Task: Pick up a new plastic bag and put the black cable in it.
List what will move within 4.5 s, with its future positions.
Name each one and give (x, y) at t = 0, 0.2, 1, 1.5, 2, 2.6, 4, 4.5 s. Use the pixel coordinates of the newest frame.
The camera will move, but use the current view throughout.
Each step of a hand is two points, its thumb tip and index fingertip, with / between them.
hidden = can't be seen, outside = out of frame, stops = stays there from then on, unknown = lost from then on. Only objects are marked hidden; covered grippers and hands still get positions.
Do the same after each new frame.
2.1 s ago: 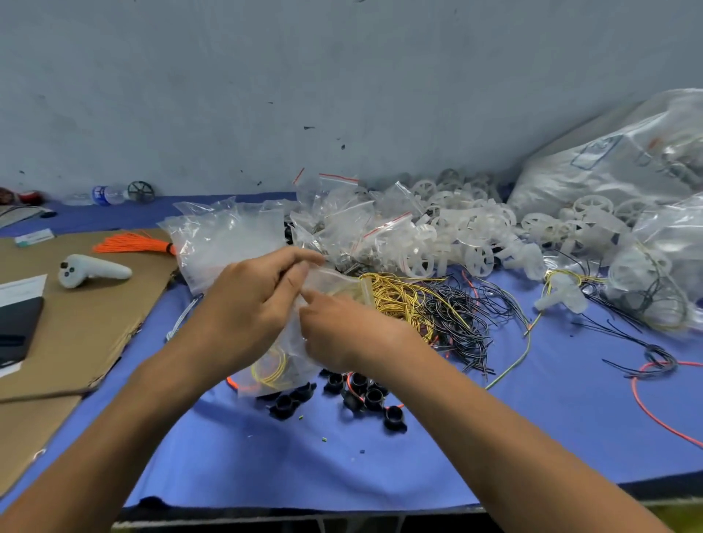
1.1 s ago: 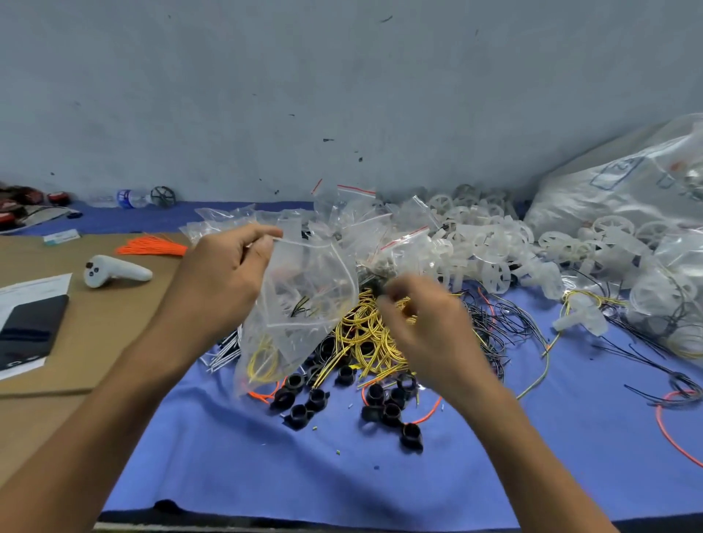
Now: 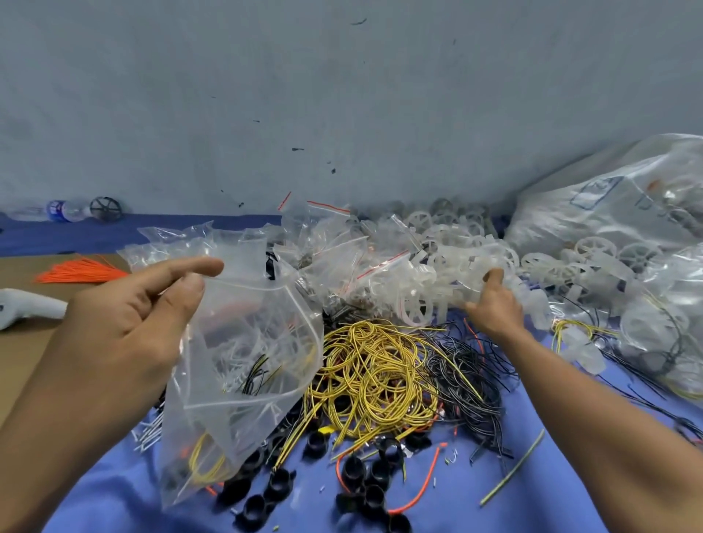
clear zip bag with white seal: (239, 379) (237, 384) (249, 407) (244, 405) (242, 406) (199, 333) (237, 386) (236, 438)
white plastic wheel: (485, 269) (498, 270) (243, 442) (220, 476) (216, 513) (183, 423) (185, 507) outside
small packet of hardware: hidden hidden hidden hidden hidden hidden (297, 217) (285, 333)
black plastic cap: (176, 481) (170, 491) (151, 523) (157, 520) (219, 509) (172, 464) (172, 511) outside
left hand: (194, 275)/(227, 257) (196, 279)/(229, 261) (214, 272)/(242, 273) (213, 272)/(242, 278) (185, 284)/(216, 287) (122, 193)/(161, 207) (211, 252)/(236, 275) (228, 263)/(261, 275)
right hand: (466, 302)/(487, 284) (510, 287)/(519, 280) (312, 303)/(280, 286) (258, 312)/(249, 259) (280, 285)/(270, 301) (277, 178)/(277, 200) (317, 91)/(287, 85) (282, 328)/(279, 312)

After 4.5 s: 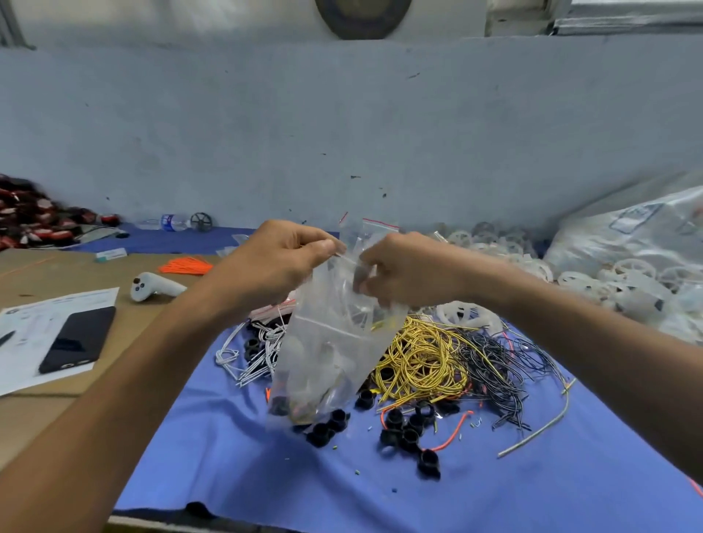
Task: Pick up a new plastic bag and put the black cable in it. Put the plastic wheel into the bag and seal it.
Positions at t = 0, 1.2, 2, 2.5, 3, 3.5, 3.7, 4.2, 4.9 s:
clear zip bag with white seal: (327, 346) (366, 370) (365, 402) (361, 407) stops
white plastic wheel: (321, 376) (363, 415) (359, 429) (353, 431) (351, 436) (351, 438) stops
left hand: (330, 240)/(347, 250) (313, 307)/(317, 295) (315, 320)/(319, 313) (314, 320)/(323, 316) (322, 327)/(324, 322) (321, 332)/(319, 324) (331, 335)/(329, 323) (333, 339)/(334, 333) (333, 338)/(334, 335)
right hand: (356, 286)/(353, 279) (420, 302)/(401, 298) (329, 309)/(331, 314) (319, 311)/(325, 312) (325, 318)/(330, 317) (338, 318)/(343, 320) (338, 321)/(341, 322) (343, 327)/(351, 327) (357, 326)/(365, 325)

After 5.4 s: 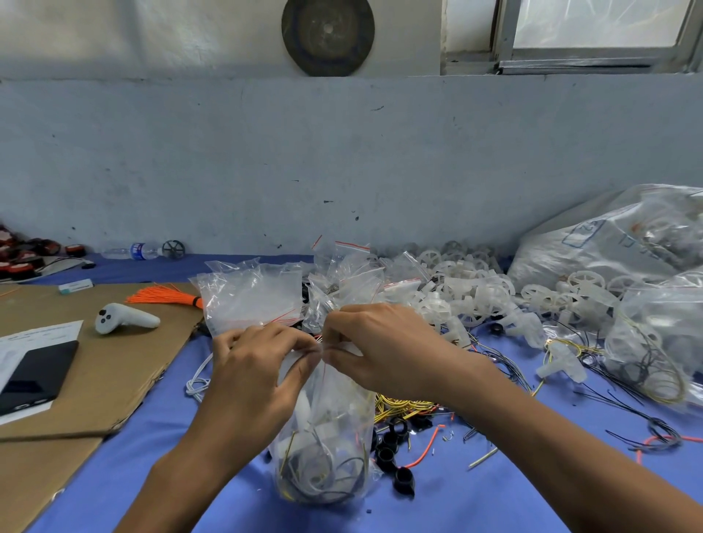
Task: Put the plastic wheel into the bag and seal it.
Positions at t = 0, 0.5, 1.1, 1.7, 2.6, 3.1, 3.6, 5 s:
clear zip bag with white seal: (324, 431) (321, 428) (318, 421) (332, 412) hidden hidden hidden (627, 354)
clear zip bag with red seal: hidden hidden hidden hidden (257, 299) (254, 298) (260, 298) (281, 392)
left hand: (318, 359)/(318, 356) (312, 356)/(312, 355) (291, 354)/(284, 358) (326, 359)/(316, 358) (276, 380)/(284, 377) (242, 331)/(238, 327) (277, 309)/(278, 309) (252, 369)/(269, 339)
right hand: (322, 349)/(330, 348) (330, 345)/(340, 345) (350, 348)/(387, 347) (338, 423)/(327, 412) unknown

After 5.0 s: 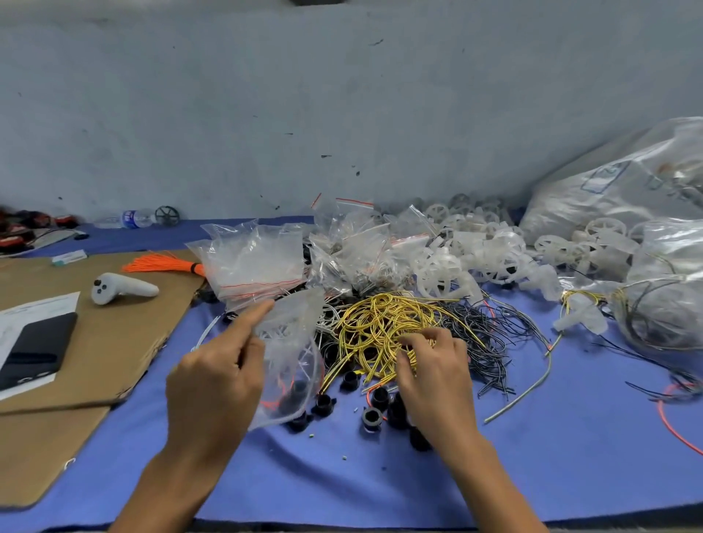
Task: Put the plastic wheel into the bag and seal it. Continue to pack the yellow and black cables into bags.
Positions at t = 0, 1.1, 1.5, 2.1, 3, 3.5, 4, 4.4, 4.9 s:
clear zip bag with red seal: (286, 357) (354, 385) (345, 396) (355, 396) (338, 374) (318, 393) (346, 380) (282, 392) (283, 364)
yellow cable: (412, 343) (432, 310) (395, 360) (476, 371) (372, 454) (340, 403) (315, 397) (286, 391) (282, 381)
left hand: (253, 334)/(269, 301) (374, 358)/(386, 341) (366, 356)/(390, 349) (347, 378)/(380, 372) (352, 438)/(370, 399) (352, 485)/(389, 418) (319, 390)/(348, 357) (243, 376)/(257, 345) (258, 374)/(282, 337)
right hand: (401, 348)/(400, 336) (465, 311)/(449, 306) (435, 382)/(419, 337) (527, 356)/(510, 364) (392, 422)/(376, 408) (347, 389)/(331, 373) (335, 419)/(321, 407) (325, 251)/(306, 252) (307, 303)/(306, 304)

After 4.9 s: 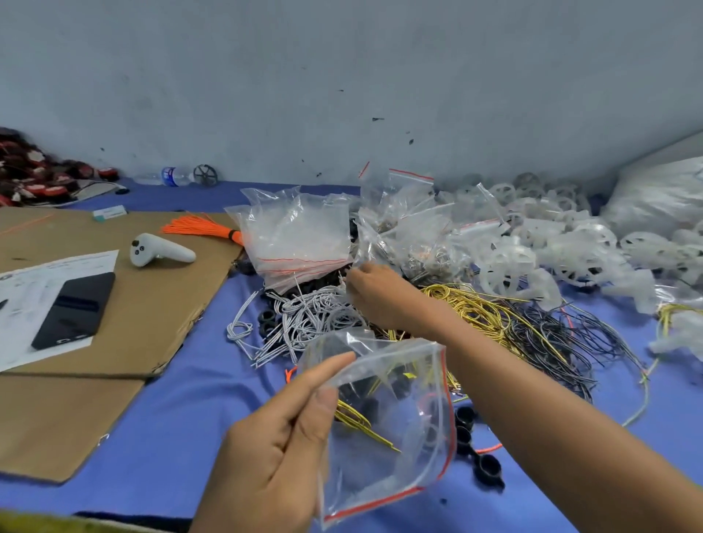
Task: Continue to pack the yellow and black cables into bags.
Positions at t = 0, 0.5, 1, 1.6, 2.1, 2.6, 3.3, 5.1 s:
clear zip bag with red seal: (379, 423) (417, 387) (405, 396) (425, 413) (431, 416) (436, 434) (427, 432) hidden
yellow cable: (357, 421) (413, 396) (358, 397) (411, 429) (409, 427) (414, 442) hidden hidden
gray cable: (343, 288) (630, 260) (442, 471) (404, 431) (406, 427) (417, 448) (435, 465) hidden
black cable: hidden hidden hidden hidden (577, 369) (630, 329) (569, 468) (432, 424)
left hand: (329, 413)/(354, 354) (395, 370)/(405, 322) (429, 439)/(440, 355) (387, 384)/(400, 335) (386, 384)/(408, 345) (393, 386)/(409, 349) (426, 413)/(423, 354) unknown
right hand: (357, 289)/(354, 291) (583, 193)/(559, 192) (431, 419)/(423, 419) (509, 308)/(493, 307) (535, 369)/(582, 379) (623, 311)/(619, 322) (576, 435)/(518, 405) (443, 407)/(432, 405)

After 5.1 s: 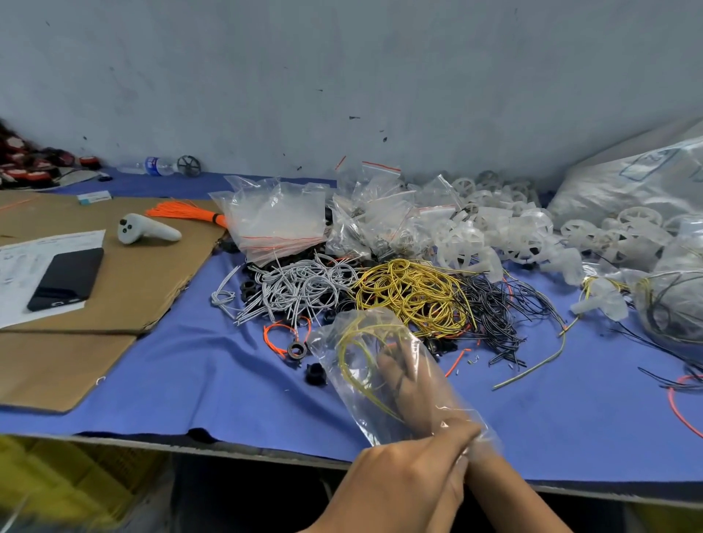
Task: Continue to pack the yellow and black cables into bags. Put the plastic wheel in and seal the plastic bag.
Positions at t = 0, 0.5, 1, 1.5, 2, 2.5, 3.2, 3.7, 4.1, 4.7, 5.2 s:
clear zip bag with red seal: hidden (380, 346) (404, 347) (412, 343) (414, 330) (414, 311) (381, 302) (376, 310) (358, 301) (358, 283) (345, 300)
yellow cable: hidden (344, 331) hidden hidden hidden hidden (345, 355) (329, 365) (326, 363) (362, 342) (326, 367)
black cable: (384, 357) (381, 355) (377, 352) (385, 359) (387, 329) (388, 306) hidden hidden hidden hidden hidden
black plastic cap: hidden hidden hidden (417, 356) (398, 356) (401, 325) hidden hidden hidden hidden hidden
white plastic wheel: hidden hidden hidden hidden (496, 225) (490, 227) (500, 224) (356, 338) (329, 324) (382, 305) (343, 332)
white plastic bracket: hidden hidden hidden hidden hidden hidden (604, 244) (458, 229) (389, 239) hidden hidden
right hand: (392, 341)/(387, 345) (394, 410)/(363, 393) (425, 397)/(427, 388) (424, 361)/(417, 343) (493, 254)/(496, 243) (473, 239)/(473, 233) (540, 190)/(498, 183) (400, 196)/(387, 191) (405, 200)/(396, 204) (402, 200)/(403, 203) (397, 216)/(398, 225)

